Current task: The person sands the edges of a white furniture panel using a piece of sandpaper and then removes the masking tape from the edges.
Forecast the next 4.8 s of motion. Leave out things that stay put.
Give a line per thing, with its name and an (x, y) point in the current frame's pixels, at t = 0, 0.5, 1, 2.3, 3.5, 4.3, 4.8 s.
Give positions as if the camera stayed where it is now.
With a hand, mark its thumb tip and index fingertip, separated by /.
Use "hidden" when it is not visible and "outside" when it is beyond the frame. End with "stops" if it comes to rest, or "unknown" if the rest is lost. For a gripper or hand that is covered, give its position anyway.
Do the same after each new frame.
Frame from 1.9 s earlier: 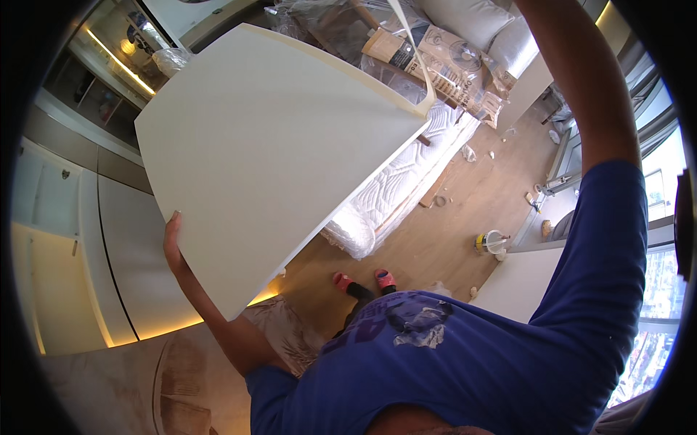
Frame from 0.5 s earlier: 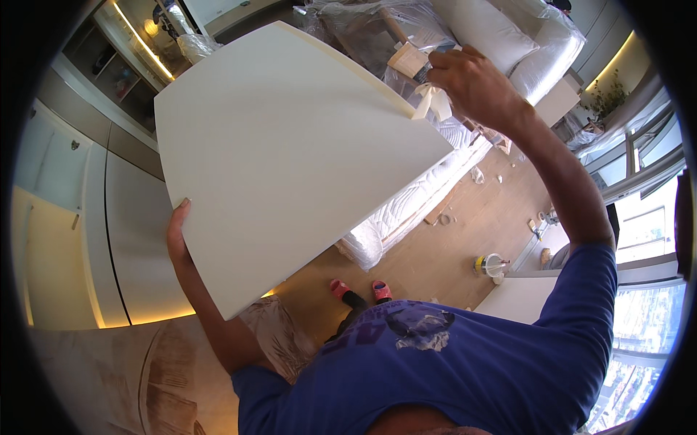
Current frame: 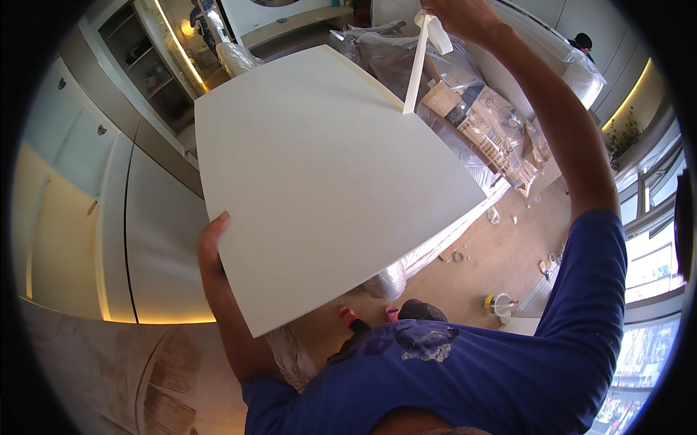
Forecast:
white furniture panel: (321, 179) (314, 171) (304, 174) (318, 161) (332, 181) (358, 172) (323, 171)
long masking tape strip: (421, 49) (356, 27) (308, 33) outside (455, 303) (487, 255) hidden
left hand: (223, 215)/(241, 210) (219, 225)/(231, 224) (206, 226)/(219, 230) (225, 217)/(234, 218) (266, 233)/(236, 214) (247, 241)/(227, 222) (229, 239)/(220, 226)
right hand: (442, 10)/(441, 12) outside (311, 22)/(290, 9) outside (459, 313)/(456, 312) (490, 198)/(461, 181) (394, 92)/(384, 78)

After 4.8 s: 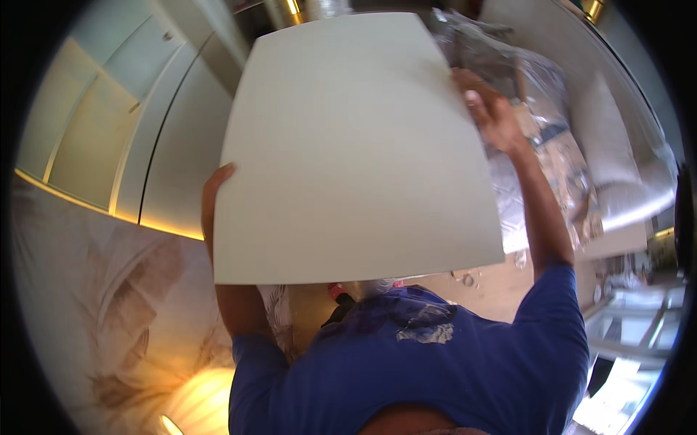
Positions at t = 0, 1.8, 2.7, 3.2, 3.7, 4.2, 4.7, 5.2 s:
white furniture panel: (351, 150) (365, 134) (360, 142) (359, 138) (367, 153) (350, 144) (366, 161) (362, 149)
gray sandpaper piece: hidden hidden hidden hidden (292, 311) (224, 171) (441, 108) (440, 112)
crumpled masking tape wad: hidden (319, 326) (373, 317) stops
left hand: (235, 182)/(233, 166) (353, 316)/(351, 311) (281, 296)/(277, 300) (327, 308)/(319, 298) (283, 304)/(271, 292) (211, 171)/(211, 143) (438, 100)/(437, 84) (252, 112)/(217, 96)
right hand: (464, 95)/(460, 76) (486, 115)/(471, 97) (505, 148)/(472, 107) (479, 119)/(464, 104) (480, 125)/(464, 105) (467, 108)/(454, 105) (466, 103)/(444, 103) (445, 114)/(440, 112)

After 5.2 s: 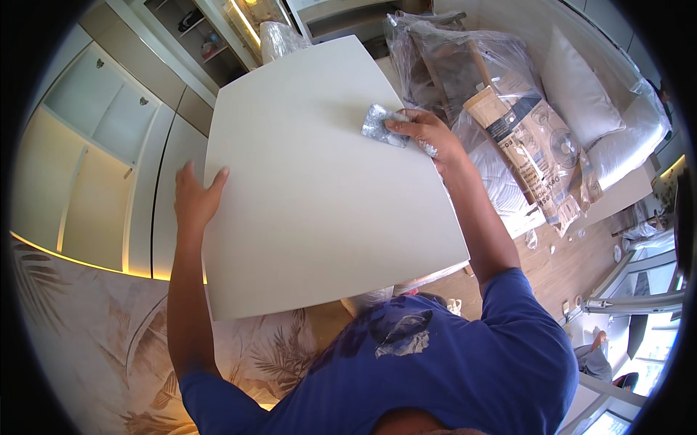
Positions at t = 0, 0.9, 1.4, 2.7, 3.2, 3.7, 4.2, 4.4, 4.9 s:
white furniture panel: (321, 179) (328, 183) (319, 173) (335, 175) (327, 164) (325, 165) (327, 164) (327, 167) (325, 178)
gray sandpaper piece: (384, 125) (418, 115) (364, 45) (469, 207) (465, 223) (481, 268) (478, 267) (485, 250) (432, 250)
left hand: (222, 169)/(191, 160) (225, 185)/(218, 198) (223, 189)/(217, 203) (235, 174)/(221, 185) (228, 178)/(213, 189) (227, 177)/(214, 189) (229, 176)/(218, 186) (225, 178)/(214, 192) (229, 178)/(220, 191)
right hand: (388, 125)/(386, 124) (415, 114)/(417, 113) (358, 42)/(361, 42) (464, 209)/(468, 197) (461, 228)/(462, 209) (479, 273)/(481, 254) (487, 269)/(478, 233) (504, 257)/(508, 251) (446, 270)/(431, 262)

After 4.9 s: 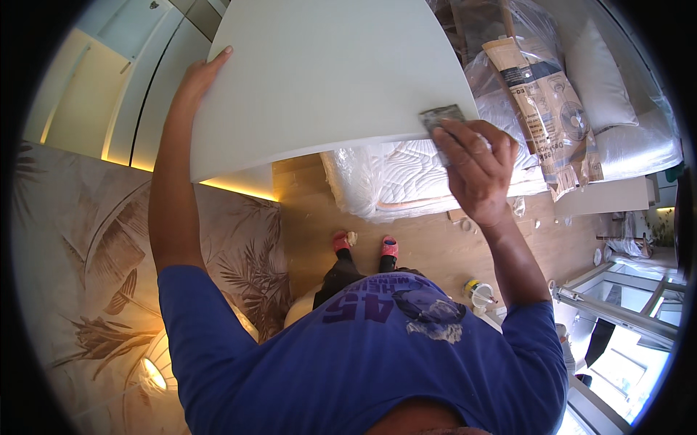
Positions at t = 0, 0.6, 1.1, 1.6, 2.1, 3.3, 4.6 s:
white furniture panel: (332, 67) (329, 68) (330, 67) (342, 69) (335, 72) (334, 69) (336, 53)
gray sandpaper piece: (442, 122) (458, 132) (213, 169) (221, 163) (349, 137) (406, 171) (515, 125)
left hand: (234, 49)/(218, 69) (241, 46)/(238, 61) (256, 42)/(245, 68) (254, 44)/(249, 66) (243, 49)/(239, 60) (238, 49)/(228, 63) (237, 50)/(234, 62)
right hand: (453, 152)/(441, 131) (469, 152)/(451, 131) (232, 185)/(212, 171) (240, 192)/(231, 180) (368, 156)/(343, 143) (411, 179)/(403, 170) (527, 151)/(520, 117)

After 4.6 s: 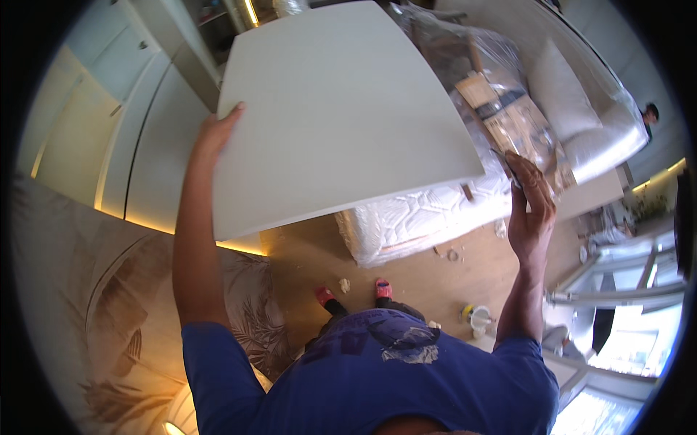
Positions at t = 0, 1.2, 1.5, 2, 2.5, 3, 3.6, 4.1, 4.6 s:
white furniture panel: (335, 109) (292, 96) (292, 93) (297, 97) (301, 94) (300, 94) (291, 95) (287, 98) (295, 94)
gray sandpaper piece: (505, 166) (384, 5) (327, 11) (252, 35) (358, 5) (392, 1) (319, 13) (250, 35) (239, 85)
left hand: (244, 103)/(237, 115) (252, 114)/(254, 116) (250, 112)/(252, 115) (254, 115)/(255, 117) (249, 115)/(249, 119) (249, 114)/(249, 118) (249, 113)/(250, 117) (256, 113)/(255, 118) (258, 110)/(257, 116)
right hand: (516, 185)/(510, 160) (385, 6)/(381, 3) (328, 14)/(324, 12) (257, 35)/(253, 36) (363, 9)/(358, 7) (390, 2)/(394, 3) (325, 15)/(328, 12) (253, 38)/(250, 37) (252, 85)/(241, 84)

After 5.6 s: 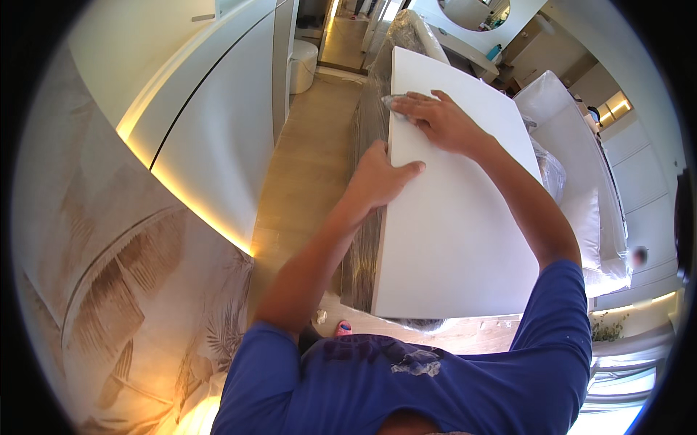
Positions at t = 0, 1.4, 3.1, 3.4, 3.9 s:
white furniture panel: (463, 179) (466, 209) (479, 238) (485, 225) (483, 217)
gray sandpaper piece: (394, 104) (393, 102) (388, 247) (590, 223) (495, 327)
left hand: (418, 166)/(399, 156) (408, 278)/(396, 246) (412, 286)/(386, 240) (391, 275)/(376, 241) (382, 285)/(367, 235)
right hand: (418, 117)/(396, 105) (415, 119)/(394, 104) (437, 245)/(409, 248) (598, 249)/(604, 230) (502, 316)/(498, 314)

